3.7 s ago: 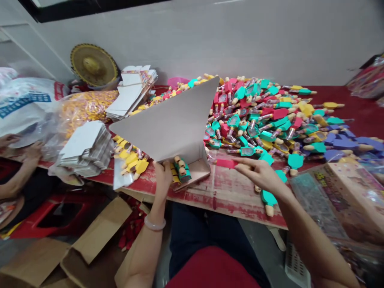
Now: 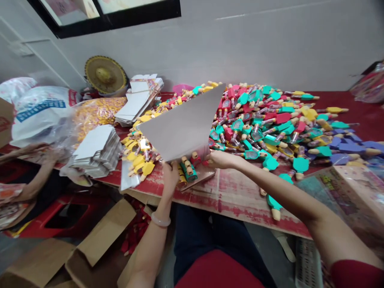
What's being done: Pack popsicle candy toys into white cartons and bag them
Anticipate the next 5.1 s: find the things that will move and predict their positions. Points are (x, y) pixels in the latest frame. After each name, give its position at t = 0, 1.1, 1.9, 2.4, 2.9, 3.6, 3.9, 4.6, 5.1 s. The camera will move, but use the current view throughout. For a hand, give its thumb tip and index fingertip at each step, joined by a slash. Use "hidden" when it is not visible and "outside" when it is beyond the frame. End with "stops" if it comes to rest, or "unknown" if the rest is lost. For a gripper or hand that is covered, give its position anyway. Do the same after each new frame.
printed candy carton: (183, 140) (183, 140) (172, 148) (173, 145) (172, 140) (166, 144) (161, 149) (171, 145) (178, 143)
red popsicle candy toy: hidden hidden (222, 157) (198, 171) (191, 167) stops
purple popsicle candy toy: hidden hidden hidden hidden hidden hidden hidden (221, 174) (202, 181)
left hand: (184, 162)/(181, 160) (184, 160)/(181, 159) (175, 166)/(171, 168) (177, 166)/(172, 166) (177, 164)/(172, 166) (179, 165)/(177, 168) (178, 166)/(175, 168) unknown
right hand: (218, 163)/(218, 166) (211, 145)/(212, 148) (230, 164)/(230, 157) (208, 174)/(207, 170) (207, 173)/(203, 166) (289, 143)/(292, 137) unknown

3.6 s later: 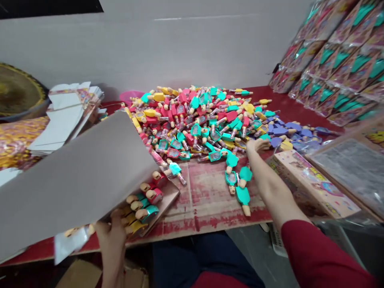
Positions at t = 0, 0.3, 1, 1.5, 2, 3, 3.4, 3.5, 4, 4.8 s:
printed candy carton: (105, 184) (99, 194) (114, 184) (124, 177) (122, 177) (123, 177) (124, 177) (124, 179) (126, 180) (124, 178)
purple popsicle candy toy: hidden hidden (187, 200) (169, 214) (157, 207) stops
red popsicle candy toy: hidden hidden hidden hidden hidden (179, 189) (170, 197) (163, 191) stops

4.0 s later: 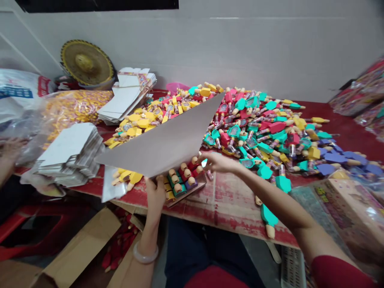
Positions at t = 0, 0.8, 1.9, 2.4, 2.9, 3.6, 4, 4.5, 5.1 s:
printed candy carton: (171, 152) (170, 150) (174, 148) (180, 142) (193, 198) (184, 173) stops
red popsicle candy toy: hidden (240, 163) (204, 176) (203, 175) hidden hidden hidden hidden hidden
left hand: (170, 174)/(166, 174) (171, 173)/(166, 173) (172, 173)/(168, 172) (178, 162)/(173, 161) (187, 220)/(175, 203) (179, 195)/(177, 193) (178, 195)/(177, 193) (176, 194)/(175, 193) (178, 192)/(178, 189)
right hand: (216, 159)/(210, 158) (245, 161)/(250, 158) (211, 172)/(215, 170) (218, 161)/(212, 160) (236, 205)/(228, 197) (218, 182)/(220, 184) (218, 182)/(220, 183) (218, 183)/(217, 183) (217, 182)/(216, 183)

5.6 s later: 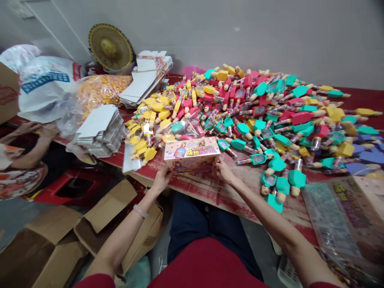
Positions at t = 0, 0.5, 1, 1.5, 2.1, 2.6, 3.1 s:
printed candy carton: (192, 154) (186, 158) (202, 158) (230, 176) (235, 189) (238, 191) (247, 194)
clear plastic bag: hidden hidden hidden (183, 153) (180, 163) (174, 175) (145, 207)
left hand: (184, 171)/(183, 172) (185, 171)/(185, 171) (195, 181)/(197, 176) (196, 175)/(196, 169) (190, 171)/(191, 172) (186, 181)/(184, 183) (184, 174)/(175, 183)
right hand: (223, 168)/(221, 169) (204, 132)/(203, 122) (177, 154)/(180, 144) (244, 181)/(244, 157) (240, 184)/(234, 168) (239, 184)/(235, 170) (206, 174)/(197, 168)

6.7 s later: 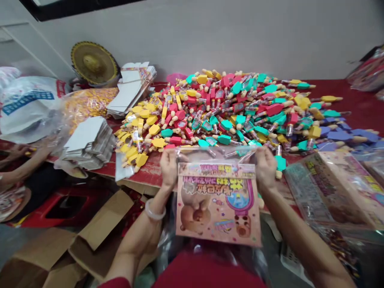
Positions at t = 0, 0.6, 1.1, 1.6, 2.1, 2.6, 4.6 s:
printed candy carton: (218, 204) (199, 162) (201, 163) (201, 163) (201, 163) (201, 163) (196, 164)
clear plastic bag: (217, 196) (201, 170) (202, 174) (202, 175) (202, 174) (200, 173) (195, 166)
left hand: (183, 147)/(185, 153) (196, 190)/(194, 193) (178, 202)/(184, 213) (184, 203)/(187, 218) (184, 209)/(184, 218) (178, 199)/(181, 187) (186, 170)/(191, 171)
right hand: (272, 143)/(267, 153) (236, 187)/(234, 191) (208, 209)/(207, 211) (187, 216)/(189, 215) (235, 221)/(237, 226) (280, 246)/(277, 247) unknown

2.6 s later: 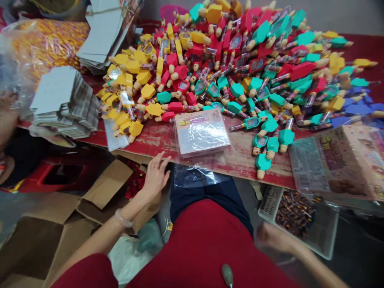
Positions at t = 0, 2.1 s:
clear plastic bag: (201, 146) (195, 137)
left hand: (178, 170)/(181, 159) (185, 142)/(190, 143)

